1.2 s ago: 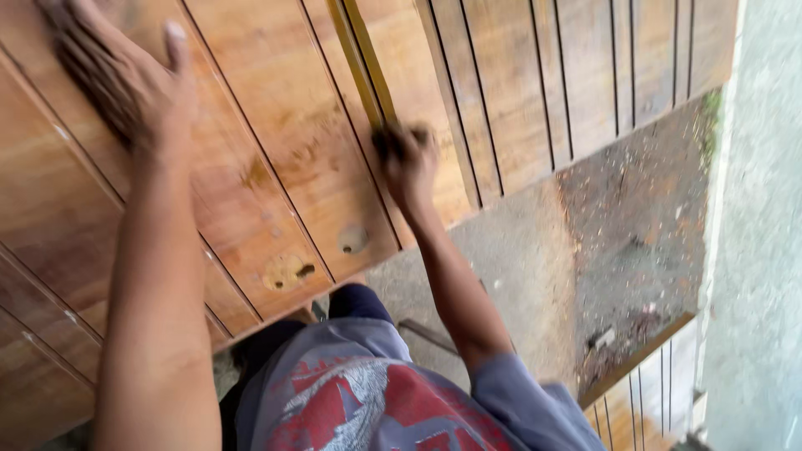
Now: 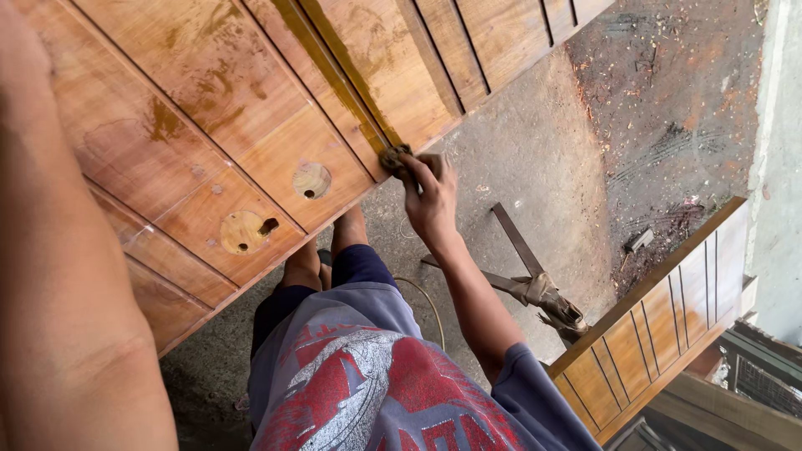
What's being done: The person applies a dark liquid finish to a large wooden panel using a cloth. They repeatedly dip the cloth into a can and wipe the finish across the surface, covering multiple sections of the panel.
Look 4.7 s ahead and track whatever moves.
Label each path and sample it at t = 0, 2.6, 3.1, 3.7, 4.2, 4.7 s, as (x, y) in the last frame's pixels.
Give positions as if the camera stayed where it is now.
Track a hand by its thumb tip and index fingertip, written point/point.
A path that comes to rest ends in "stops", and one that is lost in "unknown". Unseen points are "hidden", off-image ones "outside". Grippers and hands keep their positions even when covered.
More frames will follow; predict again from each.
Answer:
dark stained cloth: (397, 160) (296, 94) (267, 43) outside outside outside
right hand: (408, 175)/(408, 159) (296, 88)/(285, 62) (258, 30)/(251, 8) outside outside outside

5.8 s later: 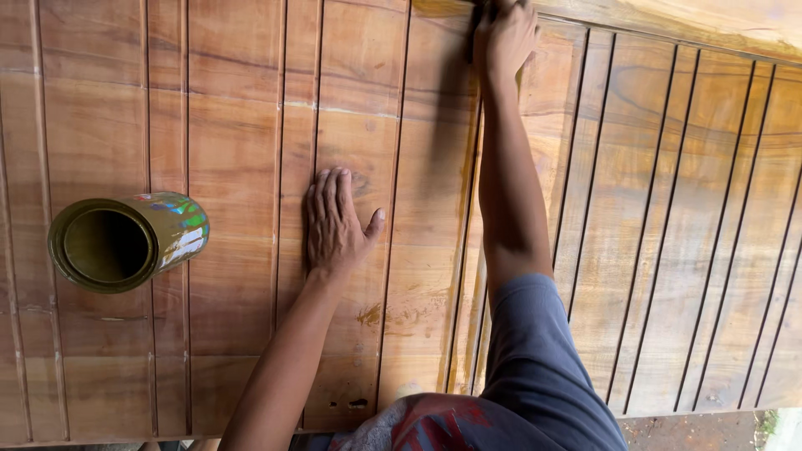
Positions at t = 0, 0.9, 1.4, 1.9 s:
dark stained cloth: (485, 11) (472, 75) (460, 211) (466, 188)
right hand: (485, 11)/(488, 14) (475, 102)/(480, 85) (464, 222)/(471, 211) (474, 192)/(467, 178)

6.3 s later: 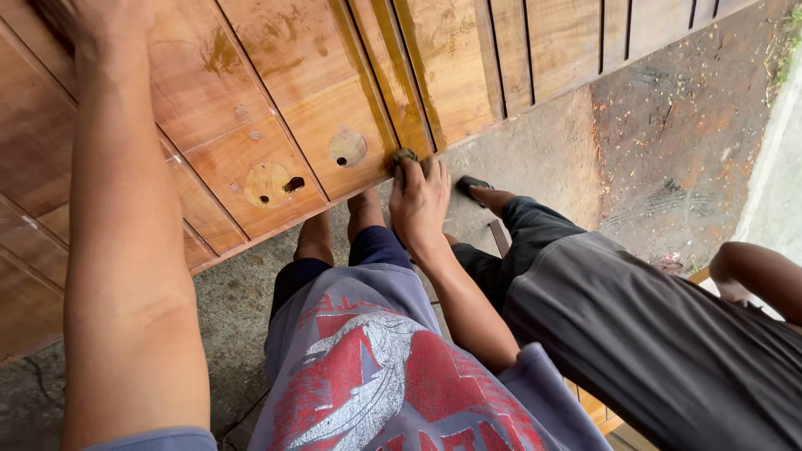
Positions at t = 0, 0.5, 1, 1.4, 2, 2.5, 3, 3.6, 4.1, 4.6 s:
dark stained cloth: (403, 160) (411, 172) (414, 140) outside outside hidden hidden outside (376, 68) (426, 81)
right hand: (401, 167)/(404, 156) (418, 171)/(419, 164) (430, 173)/(421, 155) (380, 23)/outside outside outside unknown

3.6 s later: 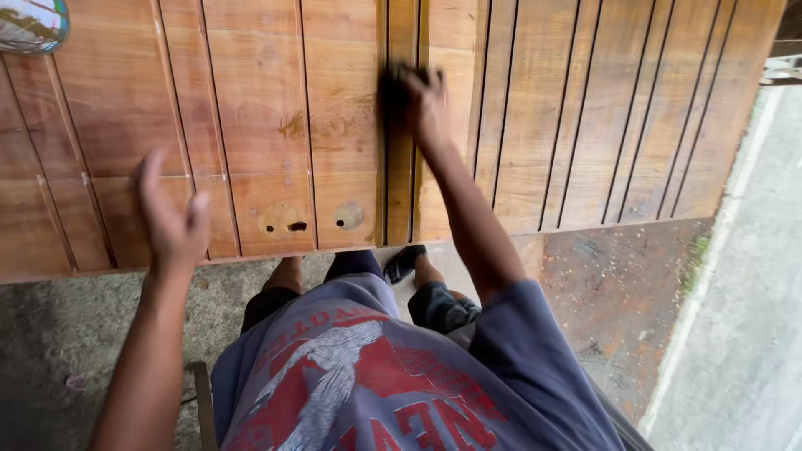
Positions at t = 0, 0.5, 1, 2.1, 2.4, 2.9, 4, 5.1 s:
dark stained cloth: (397, 83) (388, 165) (417, 185) (316, 165) (286, 145) (290, 132) (242, 166) (228, 178)
open metal can of finish: (28, 21) (28, 21) (28, 21) (12, 43) (70, 152) (161, 193) (186, 176) (194, 171)
left hand: (202, 194)/(159, 161) (82, 377)/(24, 396) (54, 116)/outside (95, 86)/outside (143, 171)/(6, 150) (202, 206)/(72, 188) (217, 197)/(134, 160) (219, 190)/(127, 149)
right hand: (412, 102)/(398, 74) (398, 171)/(391, 161) (424, 199)/(424, 173) (338, 172)/(350, 149) (293, 173)/(303, 132) (300, 150)/(286, 126) (245, 186)/(262, 185) (256, 197)/(230, 176)

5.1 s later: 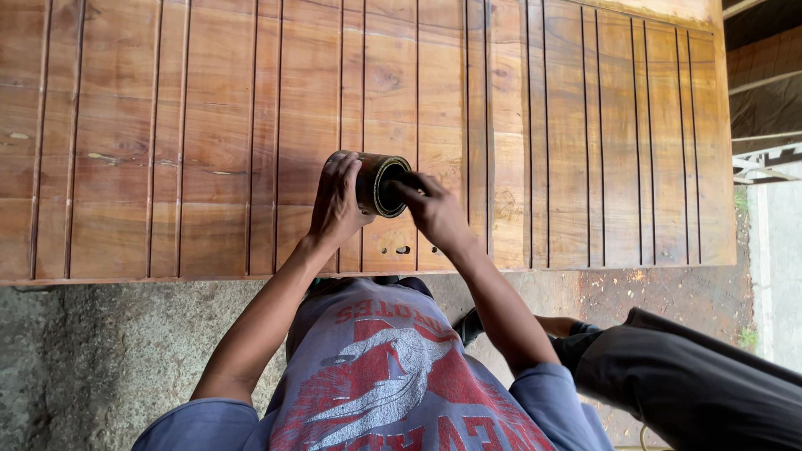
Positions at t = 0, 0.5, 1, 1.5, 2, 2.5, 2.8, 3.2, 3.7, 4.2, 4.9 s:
dark stained cloth: (396, 189) (397, 187) (417, 181) (401, 188) (393, 192) (417, 173) (390, 156) (380, 135) (377, 128) (408, 42) outside
open metal can of finish: (377, 184) (380, 182) (382, 172) (371, 174) (354, 172) (249, 111) (218, 71) (217, 54) stops
left hand: (375, 207)/(358, 162) (377, 204)/(360, 156) (385, 192)/(355, 148) (374, 197)/(339, 153) (368, 194)/(328, 154) (283, 136)/(220, 112) (257, 99)/(194, 79) (263, 113)/(187, 89) (315, 93)/(294, 60) (314, 88)/(296, 59) (316, 84)/(297, 55)
right hand: (411, 202)/(398, 187) (413, 192)/(403, 181) (415, 198)/(409, 178) (403, 203)/(397, 189) (394, 199)/(390, 186) (420, 169)/(415, 163) (392, 172)/(385, 155) (393, 153)/(375, 135) (383, 143)/(370, 124) (411, 45)/(405, 35) outside

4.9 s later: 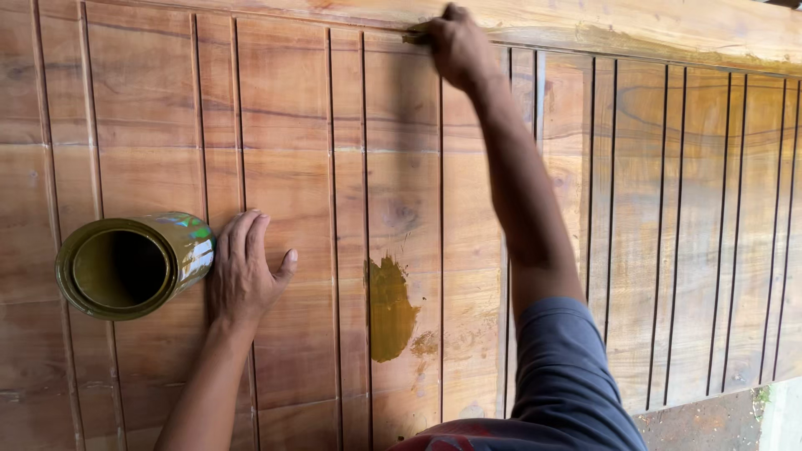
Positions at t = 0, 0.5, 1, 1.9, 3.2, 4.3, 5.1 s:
dark stained cloth: (424, 33) (472, 36) (433, 35) (358, 31) outside (348, 21) (336, 7)
open metal can of finish: (133, 264) (133, 264) (133, 264) (135, 266) outside outside outside
left hand: (295, 246)/(263, 212) (296, 248)/(262, 212) (297, 250)/(258, 212) (176, 286)/(130, 240) outside outside outside
right hand: (441, 30)/(427, 32) (472, 37)/(463, 34) unknown

